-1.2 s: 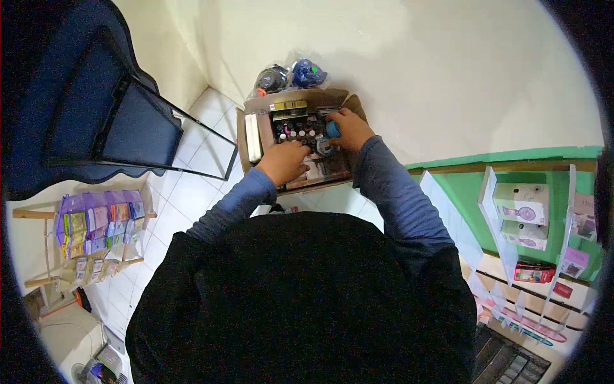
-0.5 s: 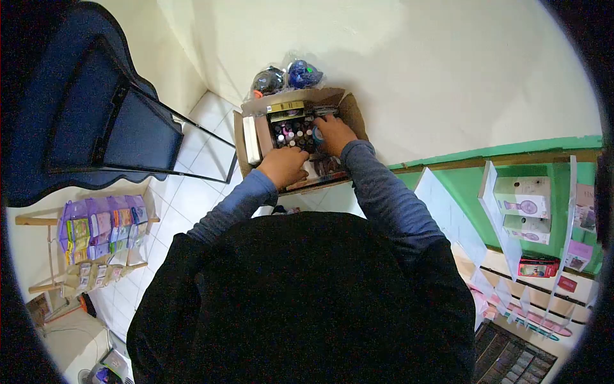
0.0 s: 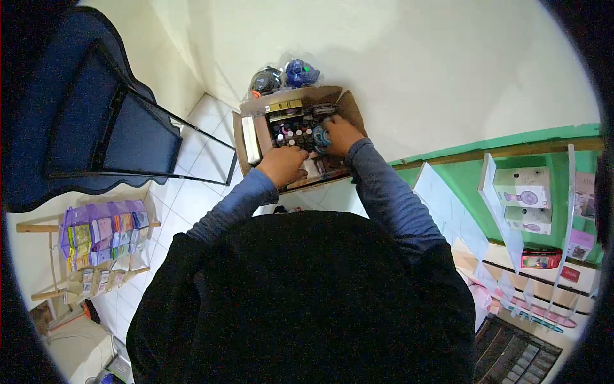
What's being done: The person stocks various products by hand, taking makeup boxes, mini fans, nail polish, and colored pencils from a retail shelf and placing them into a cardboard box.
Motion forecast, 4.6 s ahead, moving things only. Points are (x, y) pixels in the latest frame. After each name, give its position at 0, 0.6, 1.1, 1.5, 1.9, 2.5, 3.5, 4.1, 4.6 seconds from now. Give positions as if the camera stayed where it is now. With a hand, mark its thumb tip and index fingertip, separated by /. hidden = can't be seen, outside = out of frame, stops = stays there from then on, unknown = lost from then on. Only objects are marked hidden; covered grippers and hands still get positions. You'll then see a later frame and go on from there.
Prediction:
round blue jar: (322, 136) (322, 142) (324, 143) (326, 132) (328, 129) (332, 123) stops
red colored pencil packs: (540, 257) (540, 257) (540, 257) (540, 257) (540, 257) (540, 257) (537, 257) (537, 256) (507, 276)
left hand: (303, 172)/(301, 159) (301, 172)/(302, 159) (301, 173)/(300, 160) (301, 172)/(300, 160) (302, 172)/(299, 160) (319, 180)/(319, 165) (434, 238)/(447, 224) (435, 250)/(446, 235) (447, 260)/(443, 244)
right hand: (330, 148)/(325, 124) (325, 154)/(324, 127) (326, 162)/(330, 141) (328, 143)/(329, 120) (329, 125)/(327, 119) (438, 170)/(447, 152) (535, 255)/(542, 277) (534, 254)/(543, 272) (498, 295)/(518, 276)

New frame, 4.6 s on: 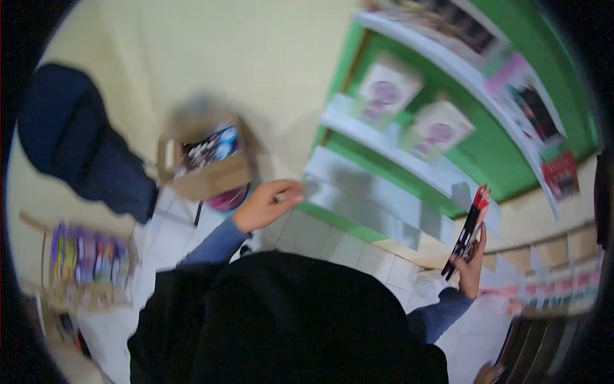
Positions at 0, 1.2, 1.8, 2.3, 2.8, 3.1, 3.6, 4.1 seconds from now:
red colored pencil packs: (467, 232) (187, 154) (201, 170) (205, 179) (202, 159) (193, 146) (204, 129) (218, 122)
left hand: (302, 200)/(302, 190) (169, 164)/(170, 157) (172, 172)/(178, 167) (176, 179)/(181, 180) (175, 179)/(181, 172) (175, 148)/(176, 136) (160, 138)/(160, 134) (193, 136)/(191, 121)
right hand: (454, 257)/(481, 224) (197, 146)/(192, 137) (219, 161)/(211, 156) (221, 172)/(210, 168) (211, 151)/(207, 143) (207, 144)/(206, 136) (201, 128)/(208, 122) (218, 128)/(222, 116)

